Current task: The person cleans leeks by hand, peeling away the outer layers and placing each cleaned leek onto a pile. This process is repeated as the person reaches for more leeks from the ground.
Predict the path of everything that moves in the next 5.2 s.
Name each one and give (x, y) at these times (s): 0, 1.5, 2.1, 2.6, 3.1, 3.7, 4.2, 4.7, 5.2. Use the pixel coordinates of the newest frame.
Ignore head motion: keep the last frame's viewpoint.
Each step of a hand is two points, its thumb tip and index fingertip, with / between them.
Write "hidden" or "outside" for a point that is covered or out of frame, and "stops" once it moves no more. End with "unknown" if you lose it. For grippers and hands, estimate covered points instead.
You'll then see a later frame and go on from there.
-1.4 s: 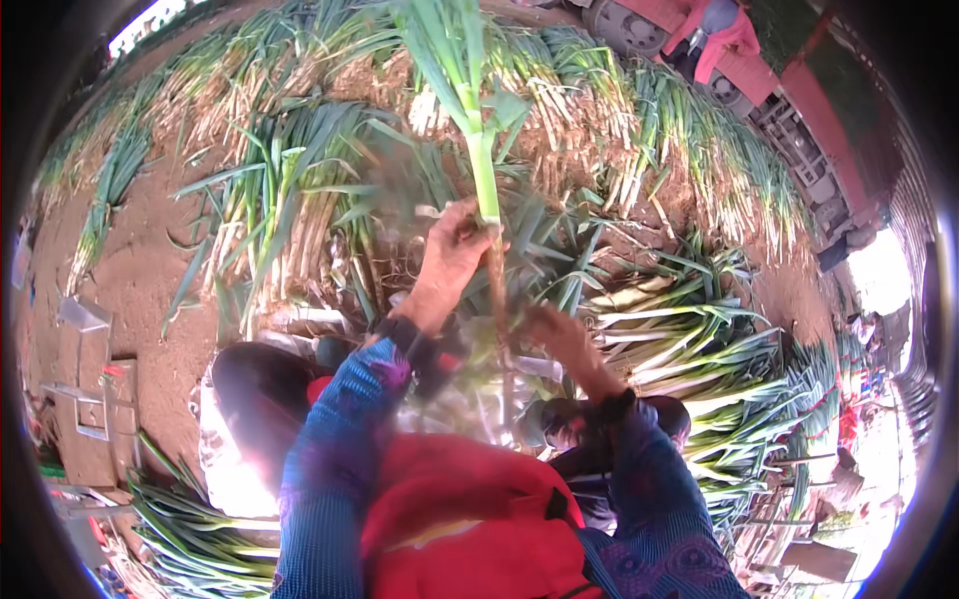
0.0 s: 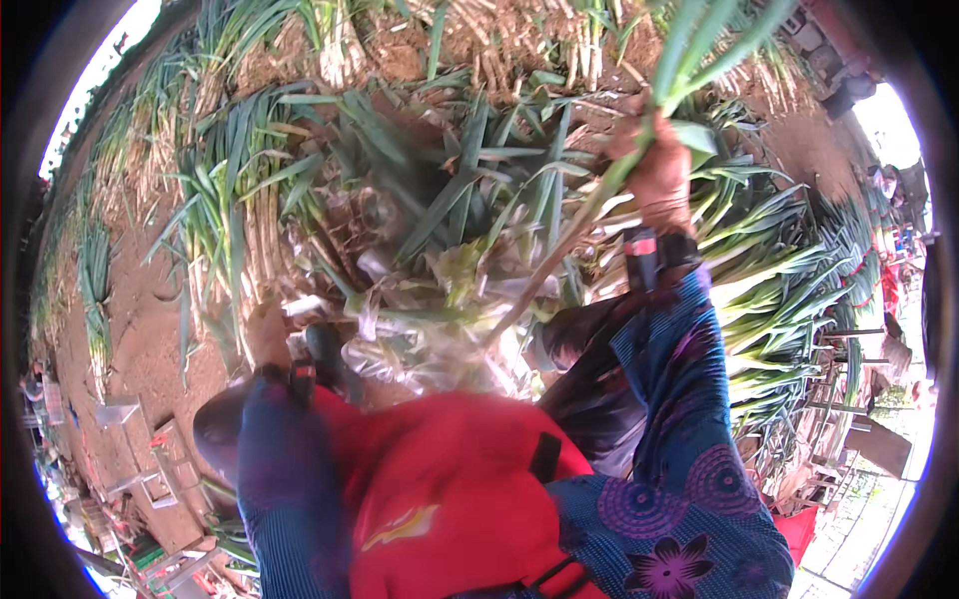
long leek with green leaves: (622, 169) (406, 196) (401, 192) (436, 193) (400, 206) (300, 196) (154, 252) (91, 355) (107, 322)
left hand: (275, 300)/(277, 300) (438, 199)/(429, 185) (411, 198)/(407, 183) (447, 200)/(448, 168) (393, 216)/(400, 182) (155, 218)/(196, 170) unknown
right hand: (665, 113)/(632, 105) (425, 224)/(428, 208) (441, 238)/(421, 209) (442, 210)/(429, 225) (415, 264)/(416, 279) (407, 314)/(411, 323) (456, 317)/(475, 322) (532, 297)/(544, 289) (460, 274)/(466, 264)

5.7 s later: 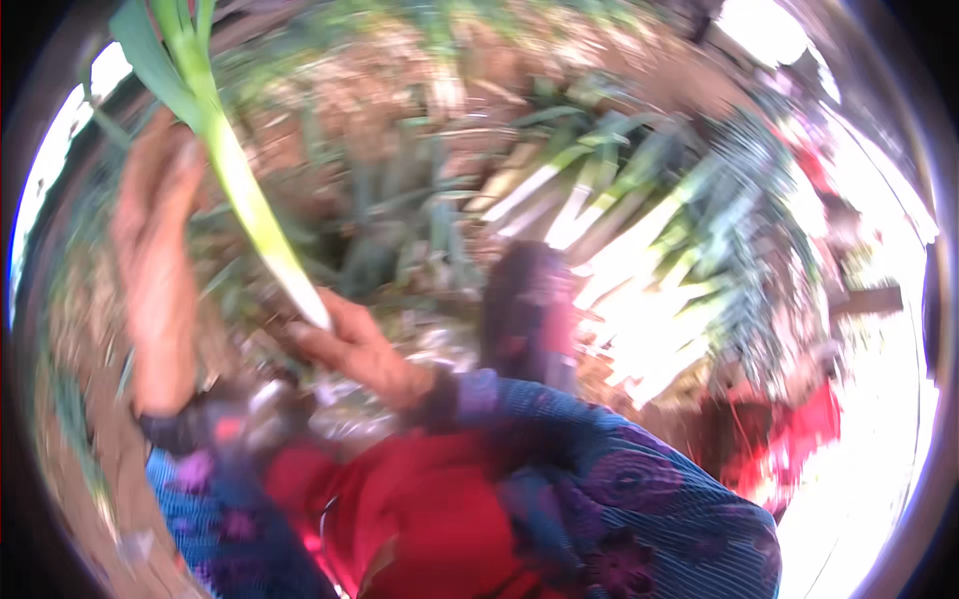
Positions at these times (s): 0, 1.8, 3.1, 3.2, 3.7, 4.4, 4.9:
long leek with green leaves: hidden hidden (327, 300) (335, 293) (321, 254) (318, 281) (276, 286)
left hand: (187, 145)/(181, 109) (192, 326)/(194, 314) (282, 315)/(291, 319) (291, 313)/(301, 318) (277, 243)/(294, 239) (315, 292)/(314, 280) (261, 280)/(264, 265)
right hand: (296, 331)/(288, 308) (318, 339)/(328, 337) (390, 316)/(386, 319) (393, 317)/(388, 321) (422, 336)/(415, 326) (339, 307)/(335, 307) (327, 282)/(331, 282)

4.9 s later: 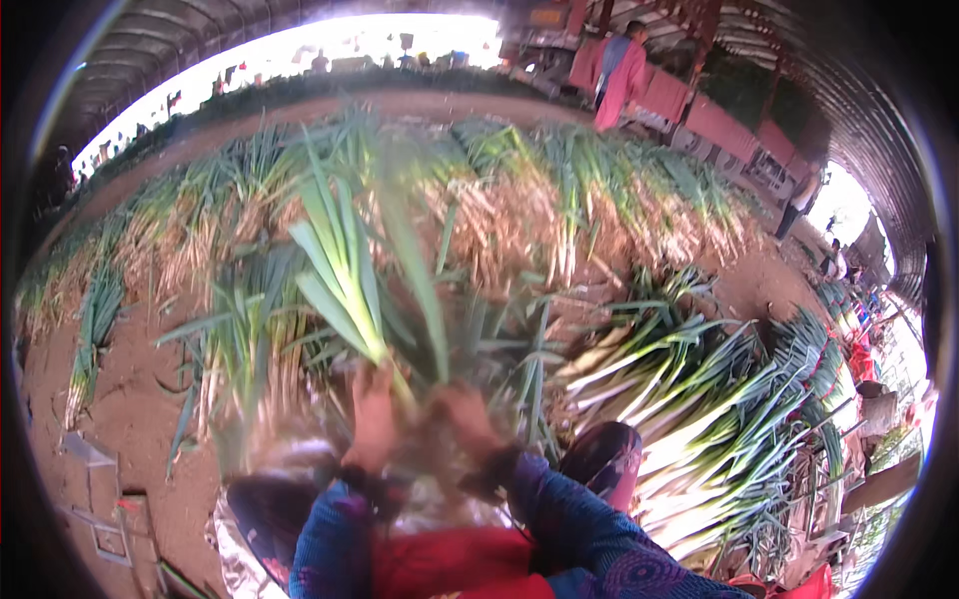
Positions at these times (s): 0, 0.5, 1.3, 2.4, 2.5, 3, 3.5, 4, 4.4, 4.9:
long leek with green leaves: (390, 374) (286, 372) (409, 357) (478, 364) (480, 363) (488, 363) (486, 364) (487, 361) (530, 341) (533, 368)
left hand: (385, 365)/(387, 353) (235, 346)/(256, 347) (387, 346)/(409, 348) (461, 374)/(466, 363) (459, 374)/(466, 363) (462, 378)/(470, 368) (477, 387)/(481, 379) (470, 375)/(480, 381) (497, 364)/(505, 367) (434, 374)/(445, 374)
right hand: (433, 391)/(434, 392) (509, 382)/(505, 384) (465, 342)/(458, 339) (479, 353)/(479, 339) (480, 354)/(480, 340) (494, 355)/(488, 345) (503, 349)/(495, 340) (498, 355)/(491, 331) (540, 319)/(518, 305) (589, 312)/(545, 296)

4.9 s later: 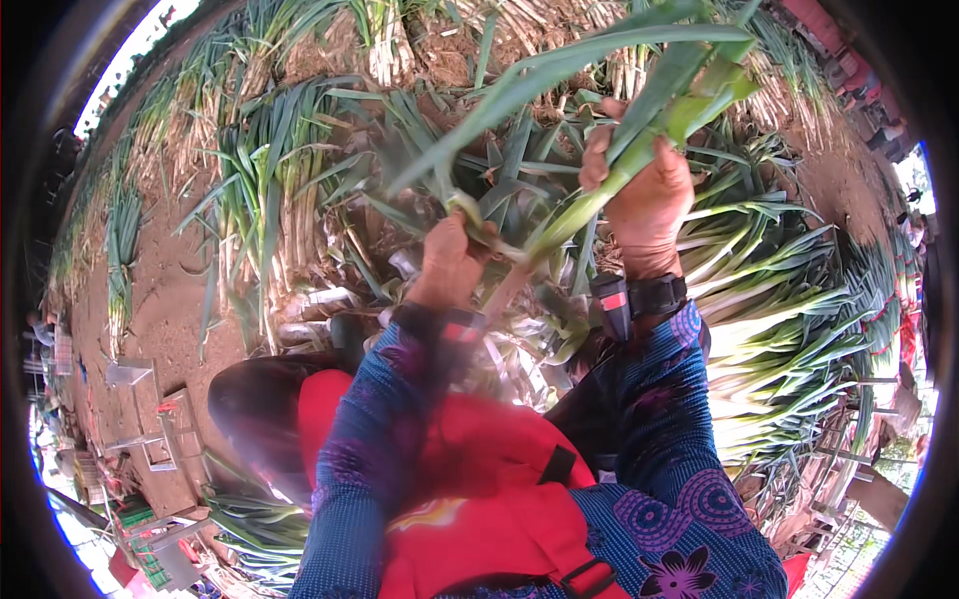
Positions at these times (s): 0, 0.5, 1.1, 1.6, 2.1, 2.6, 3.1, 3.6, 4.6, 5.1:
long leek with green leaves: (584, 210) (585, 181) (590, 198) (598, 203) (596, 209) (624, 234) (650, 229) (644, 216) (652, 235) (670, 242)
left hand: (456, 207)/(471, 207) (313, 257)/(309, 254) (548, 258)/(537, 238) (561, 263)/(552, 254) (529, 233)/(522, 224) (310, 263)/(311, 257) (357, 247)/(349, 230) (544, 298)/(550, 288) (487, 278)/(501, 284) (342, 275)/(347, 271)
right hand: (674, 143)/(605, 109) (656, 102)/(630, 100) (633, 121)/(621, 125) (635, 132)/(628, 136) (656, 140)/(631, 145) (731, 155)/(703, 150) (769, 166)/(734, 149) (738, 149)/(702, 137) (779, 188)/(734, 161) (790, 170)/(760, 159)

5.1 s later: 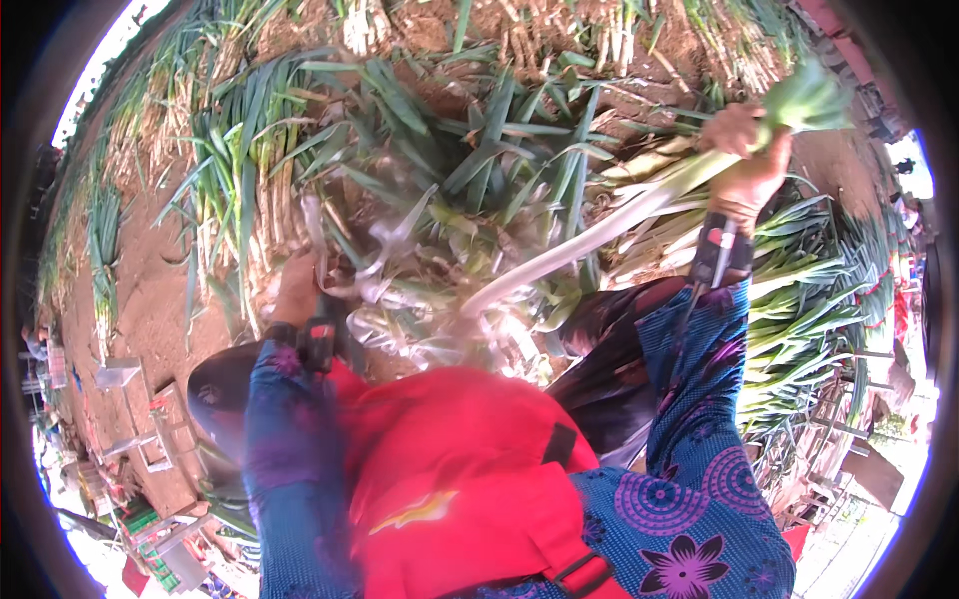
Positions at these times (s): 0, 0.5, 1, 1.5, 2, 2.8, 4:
long leek with green leaves: (659, 195) (647, 150) (612, 139) (602, 144) (609, 149) (593, 181) (604, 156)
left hand: (304, 255)/(310, 250) (517, 241)/(514, 208) (496, 241)/(502, 229) (506, 253)/(499, 241) (510, 255)/(500, 242) (369, 222)/(360, 222) (474, 253)/(485, 246)
right hand: (790, 122)/(757, 108) (672, 120)/(677, 99) (676, 91)/(653, 83) (651, 85)/(640, 89) (650, 104)/(649, 105) (676, 111)/(673, 116) (695, 94)/(677, 92)

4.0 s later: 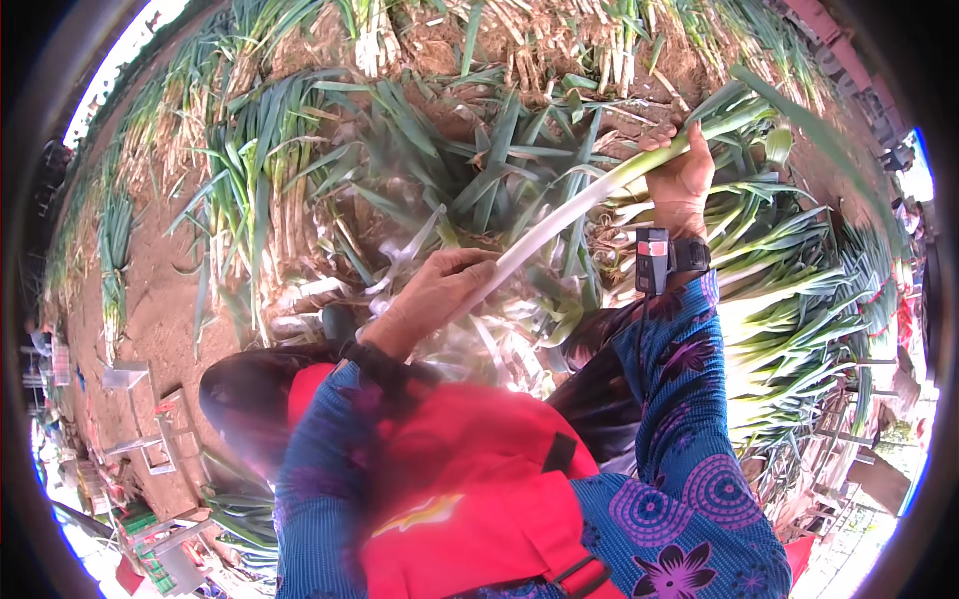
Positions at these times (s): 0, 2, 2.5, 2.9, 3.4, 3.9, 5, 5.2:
long leek with green leaves: (611, 183) (694, 227) (806, 367) hidden hidden hidden hidden hidden
long leek with green leaves: hidden hidden hidden hidden hidden hidden (401, 257) (394, 227)
left hand: (492, 268)/(502, 263) (494, 268)/(491, 262) (327, 281)/(331, 265) (341, 322)/(352, 308) (281, 240)/(284, 231) (230, 227)/(231, 215) (356, 233)/(357, 225) (382, 255)/(384, 246)
right hand: (695, 124)/(680, 122) (805, 204)/(796, 206) (879, 338)/(876, 329) (785, 276)/(793, 266) (462, 148)/(453, 154) (362, 251)/(361, 258) (434, 277)/(425, 270) (433, 251)/(415, 258)

